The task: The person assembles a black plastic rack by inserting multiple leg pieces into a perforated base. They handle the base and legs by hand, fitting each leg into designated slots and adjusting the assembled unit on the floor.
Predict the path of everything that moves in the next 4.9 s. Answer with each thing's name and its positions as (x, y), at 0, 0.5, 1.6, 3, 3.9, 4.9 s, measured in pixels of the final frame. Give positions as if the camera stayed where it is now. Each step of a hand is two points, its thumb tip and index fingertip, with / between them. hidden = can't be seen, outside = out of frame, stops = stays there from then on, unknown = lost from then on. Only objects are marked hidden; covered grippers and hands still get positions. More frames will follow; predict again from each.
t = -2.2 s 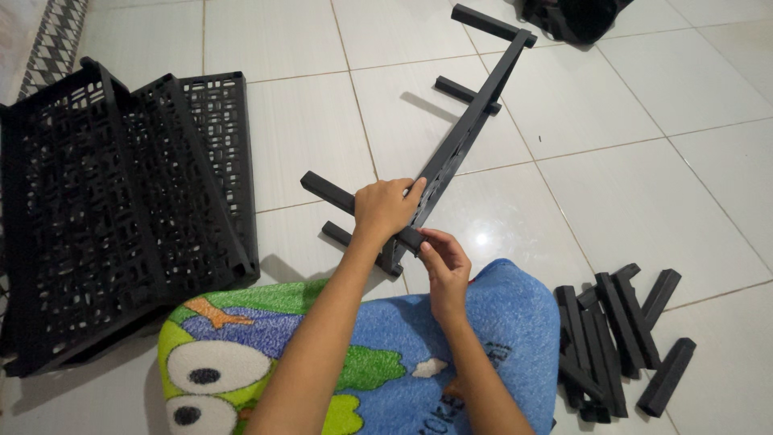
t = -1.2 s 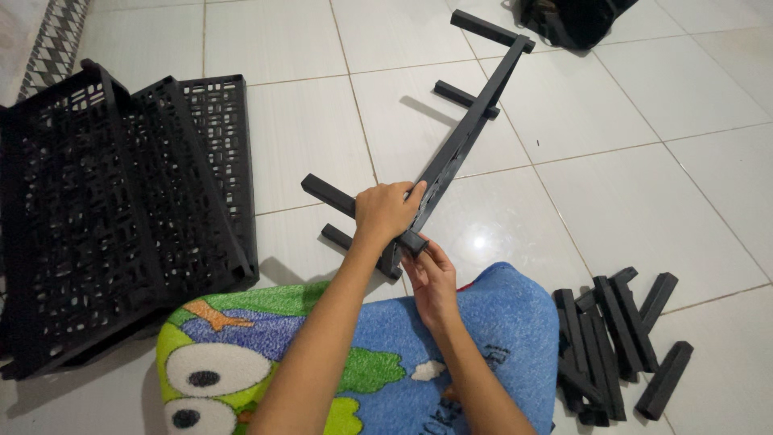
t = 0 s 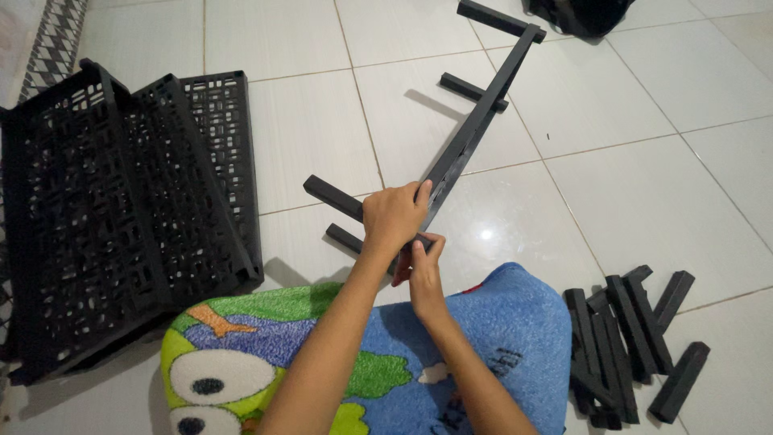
black perforated rack shelf with legs: (461, 149) (458, 148) (461, 144) (450, 162) (447, 161) (463, 141)
left hand: (427, 183)/(419, 200) (425, 183)/(416, 202) (427, 184)/(417, 203) (428, 187)/(420, 201) (424, 186)/(420, 183) (428, 179)/(418, 199)
right hand: (419, 241)/(416, 240) (415, 243)/(416, 241) (403, 253)/(417, 237) (410, 255)/(422, 246) (400, 252)/(413, 236) (443, 208)/(422, 213)

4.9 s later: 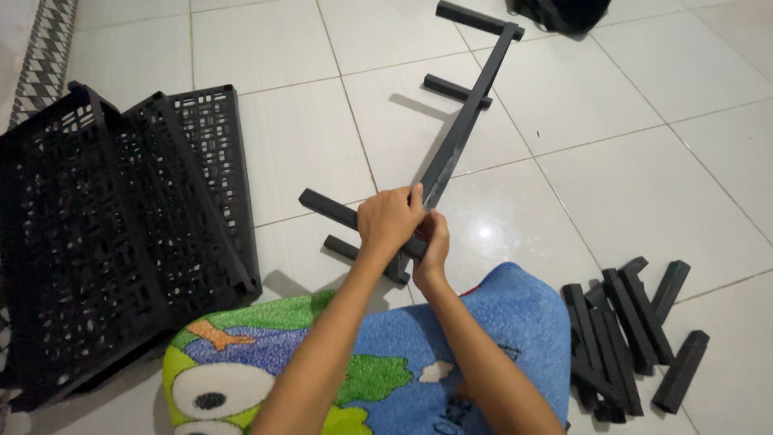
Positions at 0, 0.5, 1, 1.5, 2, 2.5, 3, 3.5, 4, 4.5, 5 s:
black perforated rack shelf with legs: (453, 145) (454, 161) (449, 180) (416, 177) (371, 177) (367, 166) (370, 168) (369, 171) (371, 170) (407, 171) (443, 191)
short black square connector: (414, 249) (417, 243) (407, 241) (345, 168) (265, 226) (269, 220) (278, 215) (280, 214) (280, 208) (344, 172) (416, 208)
short black square connector: hidden hidden (606, 413) (419, 316) (370, 330) (364, 324) (361, 318) (365, 313) (366, 308) (383, 294) (430, 305)
left hand: (420, 185)/(412, 205) (397, 286)/(365, 266) (414, 287)/(403, 277) (362, 274)/(355, 283) (327, 295)/(339, 287) (332, 288)/(344, 295) (333, 286)/(343, 289) (334, 286)/(344, 289) (333, 284)/(344, 286) (359, 266)/(362, 255) (408, 300)/(402, 281)
right hand: (437, 212)/(417, 218) (592, 316)/(593, 318) (597, 396)/(600, 391) (414, 314)/(429, 295) (365, 341)/(370, 318) (361, 338)/(364, 310) (363, 332)/(364, 303) (367, 328)/(367, 300) (371, 322)/(373, 294) (389, 308)/(394, 280) (445, 280)/(435, 294)

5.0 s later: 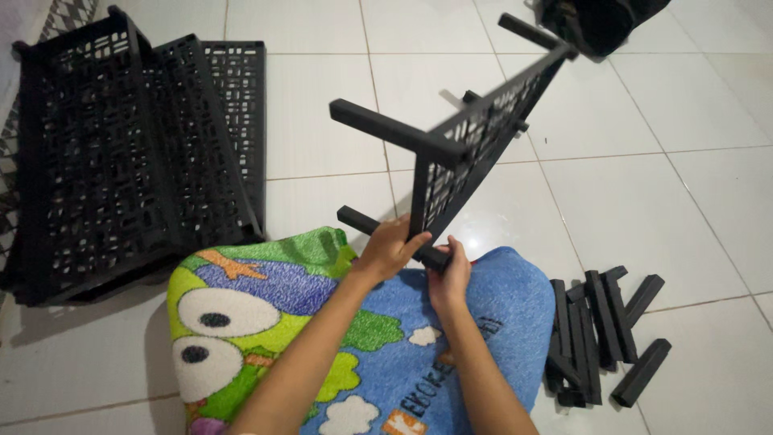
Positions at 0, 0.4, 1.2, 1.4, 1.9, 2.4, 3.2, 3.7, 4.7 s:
black perforated rack shelf with legs: (477, 143) (500, 154) (497, 158) (498, 156) (497, 157) (491, 160) (493, 166) (474, 162) (460, 182)
short black square connector: (451, 155) (483, 170) (481, 166) (475, 167) (485, 169) (481, 176) (350, 94) (346, 84) (323, 114)
short black square connector: (437, 260) (442, 266) (434, 260) (435, 259) (443, 260) (436, 261) (354, 227) (328, 165) (311, 209)
left hand: (430, 234)/(424, 221) (443, 242)/(441, 231) (444, 241)/(434, 235) (443, 243)/(437, 233) (433, 256)/(421, 229) (428, 263)/(434, 222) (358, 208)/(364, 198) (328, 158)/(326, 166) (337, 275)/(326, 253)
right hand: (454, 239)/(444, 250) (457, 241)/(435, 247) (448, 246)/(435, 247) (448, 242)/(430, 243) (457, 234)/(433, 238) (449, 243)/(431, 245) (442, 230)/(442, 227) (459, 226)/(449, 223) (409, 284)/(415, 283)

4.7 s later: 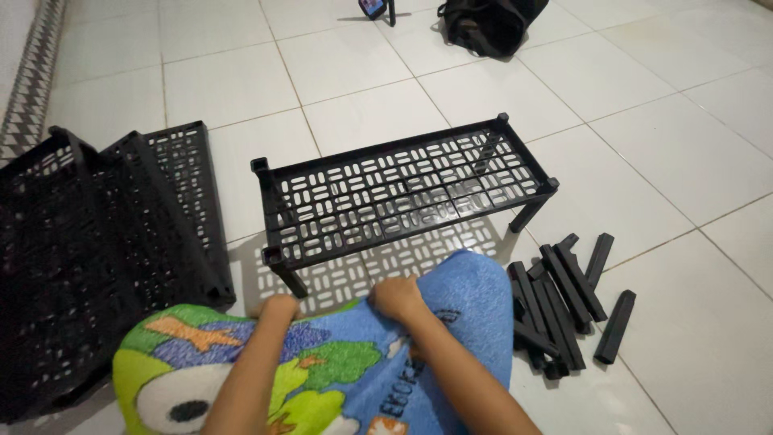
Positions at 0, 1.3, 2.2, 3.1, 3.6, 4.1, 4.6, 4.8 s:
black perforated rack shelf with legs: (401, 193) (383, 192) (342, 171) (297, 165) (286, 165) (297, 174) (290, 172) (288, 173)
short black square connector: (260, 166) (267, 161) (232, 103) (249, 55) hidden hidden hidden hidden
short black square connector: (272, 255) (271, 249) (196, 175) (172, 87) hidden hidden hidden hidden
short black square connector: hidden (585, 346) (499, 194) (338, 239) (309, 270) stops
short black square connector: hidden hidden (498, 232) (367, 262) (342, 285) hidden hidden hidden
left hand: (312, 311)/(297, 293) (386, 237)/(412, 208) (312, 218)/(316, 171) (296, 229)/(305, 211) (319, 275)/(300, 261) (316, 279)/(298, 265) stops
right hand: (379, 301)/(386, 298) (575, 344)/(576, 336) (506, 202)/(504, 197) (351, 253)/(345, 248) (339, 271)/(325, 264) (331, 272)/(312, 257) (320, 285)/(304, 257) (319, 287)/(304, 259)

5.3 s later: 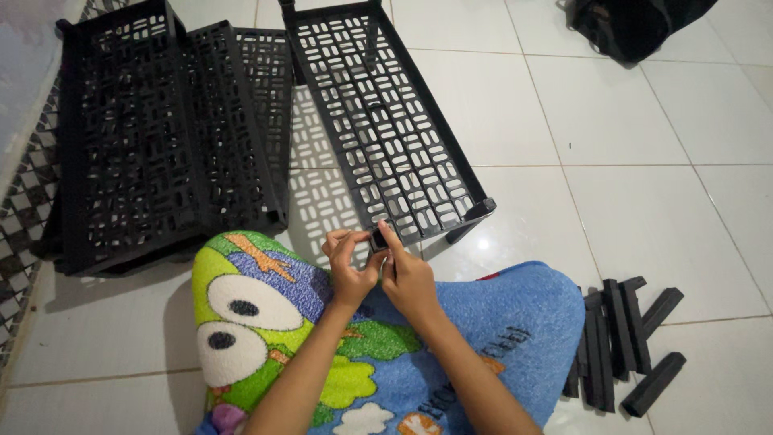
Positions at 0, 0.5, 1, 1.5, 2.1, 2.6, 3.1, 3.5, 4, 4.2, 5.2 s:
black perforated rack shelf with legs: (380, 127) (380, 131) (382, 137) (376, 133) (371, 130) (368, 130) (362, 133) (377, 145) (376, 146) (375, 145) (371, 122)
short black square connector: (380, 237) (383, 240) (377, 249) (370, 251) (370, 251) (371, 247) (389, 201) (380, 247) (376, 246) (373, 247) hidden
left hand: (386, 253)/(371, 238) (385, 257)/(372, 239) (380, 271)/(362, 248) (365, 266)/(359, 244) (372, 265)/(360, 244) (369, 263)/(357, 243) (374, 266)/(364, 245) (358, 255)/(357, 244) (365, 261)/(357, 238) (372, 267)/(360, 244) (372, 260)/(359, 240)
right hand: (388, 258)/(384, 221) (389, 268)/(387, 225) (408, 219)/(399, 210) (353, 253)/(375, 236) (355, 249)/(366, 242) (353, 249)/(366, 243) (372, 206)/(380, 186) (383, 255)/(372, 234) (376, 260)/(357, 234) (373, 261)/(355, 235) (330, 220)/(348, 204)

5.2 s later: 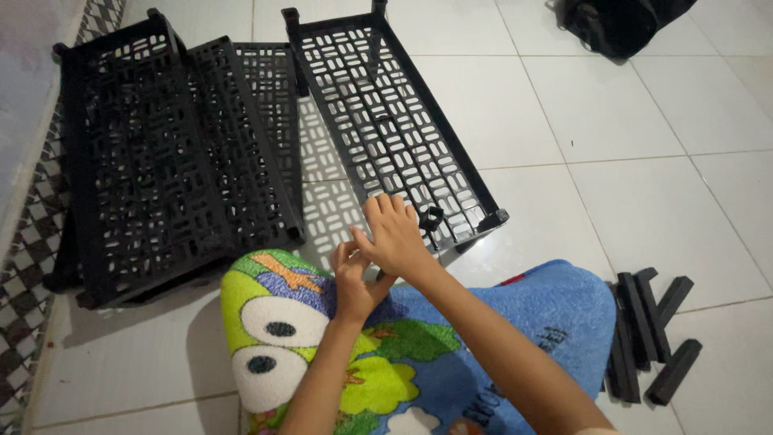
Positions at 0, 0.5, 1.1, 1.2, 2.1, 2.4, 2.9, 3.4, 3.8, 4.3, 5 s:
black perforated rack shelf with legs: (389, 133) (389, 148) (388, 127) (391, 125) (389, 130) (389, 131) (384, 130) (382, 128) (389, 124) (403, 134) (533, 133)
short black square connector: (379, 6) (379, 6) outside (425, 2) hidden hidden hidden hidden (444, 12) (448, 16) hidden
short black square connector: (290, 16) (290, 16) outside outside hidden hidden hidden hidden (358, 2) (356, 4) (541, 7)
short black square connector: hidden hidden (353, 240) (340, 234) (318, 224) (318, 224) (318, 224) (318, 224) (318, 224) (340, 224) (565, 199)
short black square connector: (431, 219) (431, 219) (422, 227) (423, 223) (462, 227) (450, 227) (446, 229) (448, 223) (449, 218) (451, 212) hidden
left hand: (398, 269)/(384, 250) (395, 275)/(382, 259) (362, 266)/(348, 232) (348, 257)/(336, 222) (448, 245)/(446, 225) (446, 253)/(444, 223) (437, 247)/(432, 230) (436, 250)/(431, 230) (441, 254)/(436, 223) (369, 272)/(332, 229) (500, 216)/(483, 204)
right hand: (354, 232)/(370, 215) (352, 234)/(373, 219) (412, 229)/(418, 219) (415, 233)/(421, 216) (465, 236)/(472, 233) (453, 242)/(458, 236) (480, 183)/(467, 184) (413, 198)/(424, 169) (411, 197)/(419, 174) (439, 214)/(442, 203) (529, 223)/(539, 222)

